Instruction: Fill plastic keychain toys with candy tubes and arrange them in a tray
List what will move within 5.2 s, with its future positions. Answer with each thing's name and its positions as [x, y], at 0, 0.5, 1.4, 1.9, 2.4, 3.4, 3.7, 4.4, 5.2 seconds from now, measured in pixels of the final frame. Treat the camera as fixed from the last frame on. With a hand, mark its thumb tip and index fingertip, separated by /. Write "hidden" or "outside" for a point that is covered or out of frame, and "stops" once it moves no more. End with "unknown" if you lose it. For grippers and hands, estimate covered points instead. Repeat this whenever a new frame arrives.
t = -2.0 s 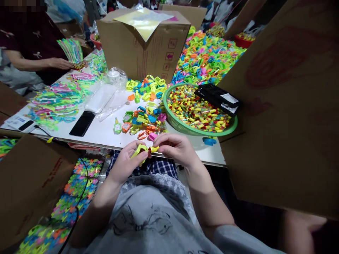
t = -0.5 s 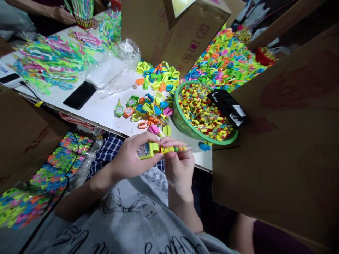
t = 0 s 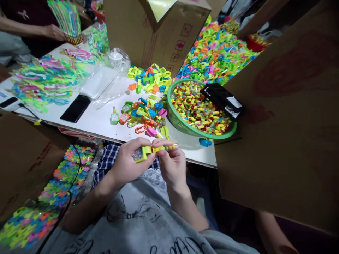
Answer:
yellow plastic watch-style toy: [142, 154] [127, 134] [129, 127] stops
candy tube with yellow label and red cap: [165, 148] [154, 137] [138, 121] [138, 121] [138, 121] hidden hidden hidden hidden
yellow plastic watch-style toy: hidden hidden hidden hidden hidden [132, 144] [137, 145] [136, 153] [133, 157]
candy tube with yellow label and red cap: hidden hidden hidden hidden hidden [158, 150] [152, 149] [157, 155] [152, 157]
left hand: [156, 153]/[153, 151] [130, 134]/[128, 129] [124, 132]/[128, 131] [125, 128]/[129, 128] [123, 131]/[126, 133] [130, 135]/[132, 136] [141, 146]/[133, 138] [147, 160]/[143, 145] [144, 164]/[139, 151]
right hand: [159, 150]/[153, 147] [193, 114]/[190, 109] [201, 79]/[196, 81] unknown

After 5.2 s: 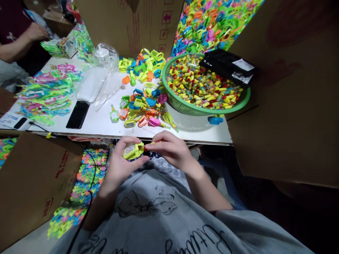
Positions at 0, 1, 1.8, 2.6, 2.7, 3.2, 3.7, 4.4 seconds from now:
yellow plastic watch-style toy: [133, 150] [145, 152] [148, 152] [162, 147] [163, 147] [164, 153] [139, 132] [118, 121]
candy tube with yellow label and red cap: [151, 146] [168, 147] [171, 144] [181, 139] [181, 139] [185, 144] [150, 121] hidden
left hand: [147, 155]/[139, 143] [155, 155]/[146, 139] [152, 150]/[155, 145] [161, 147]/[165, 137] [164, 147]/[167, 138] [168, 152]/[167, 141] [145, 131]/[139, 122] [120, 121]/[113, 112]
right hand: [154, 150]/[144, 149] [163, 151]/[159, 146] [165, 148]/[162, 144] [172, 142]/[172, 140] [172, 142]/[173, 140] [172, 148]/[173, 146] [183, 109]/[186, 94] [199, 92]/[199, 96]

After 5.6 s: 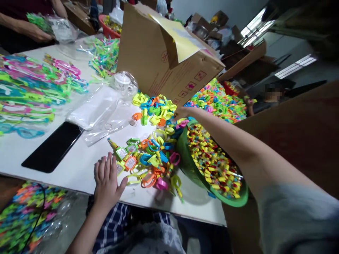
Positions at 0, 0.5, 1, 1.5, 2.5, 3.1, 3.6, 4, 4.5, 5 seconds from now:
left hand: [126, 176]/[114, 157] outside/[164, 235] outside/[164, 247] outside/[160, 243] outside outside outside outside outside outside

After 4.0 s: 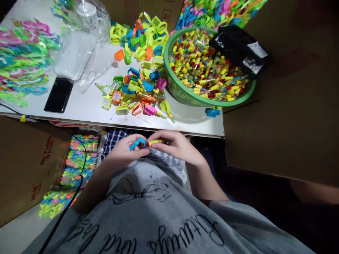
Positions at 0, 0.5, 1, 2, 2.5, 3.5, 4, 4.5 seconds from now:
blue plastic watch-style toy: [138, 144] [140, 146] [146, 146] [156, 160] [151, 156] [149, 105] [146, 83] [151, 75]
candy tube with yellow label and red cap: [155, 143] [162, 142] [163, 140] [188, 162] [179, 160] [164, 110] hidden hidden
left hand: [151, 151]/[147, 143] [156, 151]/[146, 145] [160, 151]/[148, 148] [167, 165]/[159, 157] [166, 160]/[155, 154] unknown
right hand: [151, 146]/[146, 143] [158, 147]/[157, 141] [160, 143]/[159, 139] [184, 165]/[181, 157] [172, 163]/[171, 157] [166, 113]/[161, 106] [159, 92]/[156, 86] [152, 88]/[150, 79]

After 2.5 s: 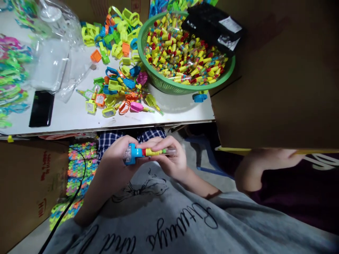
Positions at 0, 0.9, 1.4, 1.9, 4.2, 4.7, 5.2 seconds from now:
blue plastic watch-style toy: [133, 153] [129, 103] [126, 81] [130, 72] [130, 72] [130, 72] hidden
candy tube with yellow label and red cap: [159, 152] [145, 106] hidden hidden hidden hidden hidden
yellow plastic watch-style toy: hidden hidden hidden hidden hidden outside [63, 85]
right hand: [151, 157]/[153, 151] [147, 108]/[141, 102] [139, 88]/[135, 83] [133, 85]/[129, 77] unknown

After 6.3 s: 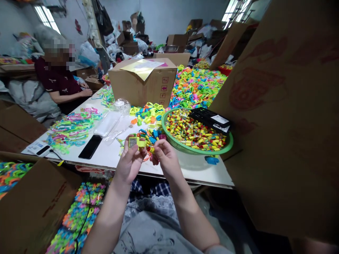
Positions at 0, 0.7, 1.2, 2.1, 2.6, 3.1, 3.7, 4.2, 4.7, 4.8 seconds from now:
yellow plastic watch-style toy: [136, 143] [145, 156] [143, 157] [136, 164] [139, 165] [141, 165] [142, 162] [150, 168] stops
candy tube with yellow label and red cap: [153, 150] [161, 157] [162, 158] [157, 168] [167, 166] [169, 167] [166, 165] [179, 175] stops
left hand: [139, 144]/[134, 135] [143, 145]/[150, 147] [144, 147]/[150, 148] [142, 162]/[143, 155] [142, 163]/[143, 154] [143, 165]/[144, 155] [145, 162]/[147, 154] [152, 171]/[156, 160] [157, 173]/[157, 161] [158, 173]/[157, 162]
right hand: [153, 147]/[155, 148] [155, 163]/[154, 156] [155, 165]/[154, 160] [153, 172]/[151, 173] [155, 172]/[158, 157] [161, 171]/[162, 165] [158, 167]/[159, 162] [164, 179]/[163, 169] [167, 179]/[157, 171] [167, 178]/[156, 171]

